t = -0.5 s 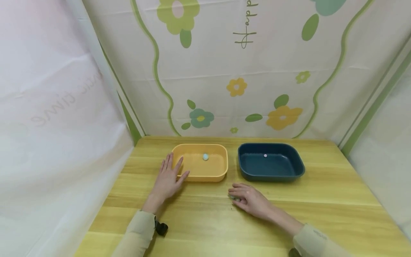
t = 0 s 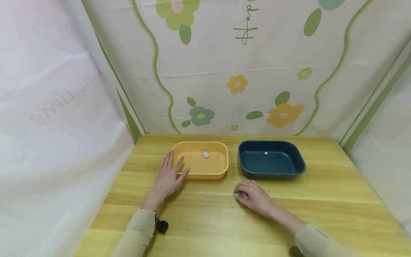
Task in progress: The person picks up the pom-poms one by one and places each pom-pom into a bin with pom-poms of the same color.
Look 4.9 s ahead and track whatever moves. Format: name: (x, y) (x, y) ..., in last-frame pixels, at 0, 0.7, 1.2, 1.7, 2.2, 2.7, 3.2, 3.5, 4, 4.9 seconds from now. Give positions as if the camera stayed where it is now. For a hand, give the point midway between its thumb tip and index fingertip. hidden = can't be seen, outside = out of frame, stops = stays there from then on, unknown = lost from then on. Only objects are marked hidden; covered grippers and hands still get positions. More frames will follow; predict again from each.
light blue pom-pom: (238, 194) (240, 194) (235, 187) (230, 178) (224, 172) (219, 165) stops
right hand: (235, 198) (238, 197) (233, 189) (230, 181) (224, 173) (219, 167) (217, 162) (220, 165) (230, 179) (241, 199)

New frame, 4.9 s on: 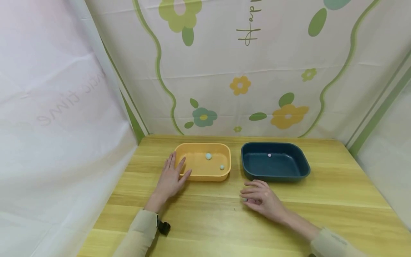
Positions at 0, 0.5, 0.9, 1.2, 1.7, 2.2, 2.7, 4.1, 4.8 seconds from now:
small light blue pom-pom: (245, 199) (245, 199) (245, 199) (245, 199) (244, 200) (242, 189) (240, 184) (224, 165) hidden
right hand: (243, 201) (244, 203) (245, 205) (247, 205) (244, 203) (242, 193) (239, 186) (223, 166) (220, 165)

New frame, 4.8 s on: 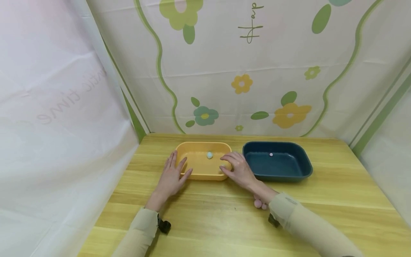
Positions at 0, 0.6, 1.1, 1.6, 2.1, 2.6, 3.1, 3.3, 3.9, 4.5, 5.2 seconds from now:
right hand: (221, 164) (244, 162) (277, 158) (296, 160) stops

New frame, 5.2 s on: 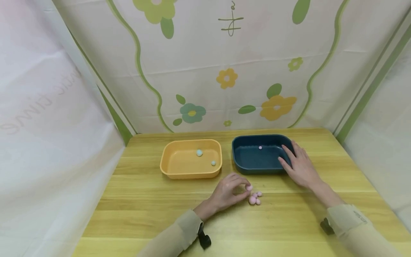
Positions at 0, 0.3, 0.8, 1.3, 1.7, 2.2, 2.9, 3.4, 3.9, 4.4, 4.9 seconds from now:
large pink pom-pom: (249, 188) (250, 186) (252, 176) (255, 168) (256, 161) (257, 157) (239, 148) stops
left hand: (251, 192) (252, 189) (254, 179) (257, 169) (258, 163) (258, 159) (258, 177) (255, 195) (255, 202) stops

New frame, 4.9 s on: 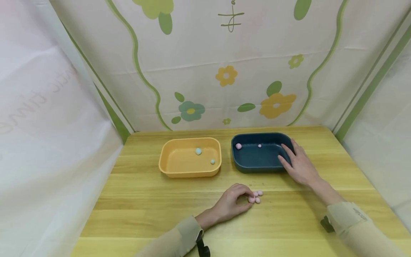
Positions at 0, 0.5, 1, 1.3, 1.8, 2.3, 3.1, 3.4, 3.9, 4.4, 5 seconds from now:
large pink pom-pom: (252, 199) (255, 195) (254, 180) (256, 172) (257, 161) (258, 156) (257, 160) (282, 178) stops
left hand: (255, 204) (256, 198) (255, 182) (255, 173) (256, 162) (257, 158) (257, 158) (257, 163) (263, 190) (264, 205) (265, 209)

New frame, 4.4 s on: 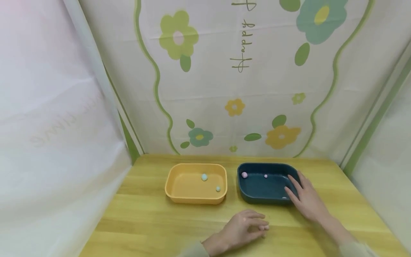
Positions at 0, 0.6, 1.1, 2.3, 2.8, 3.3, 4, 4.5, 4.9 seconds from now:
small pink pom-pom: hidden hidden hidden (259, 226) (256, 216) (256, 203) (264, 184) (264, 181) (264, 187)
left hand: (269, 233) (270, 238) (267, 237) (263, 232) (258, 221) (259, 206) (268, 187) (268, 184) (268, 183)

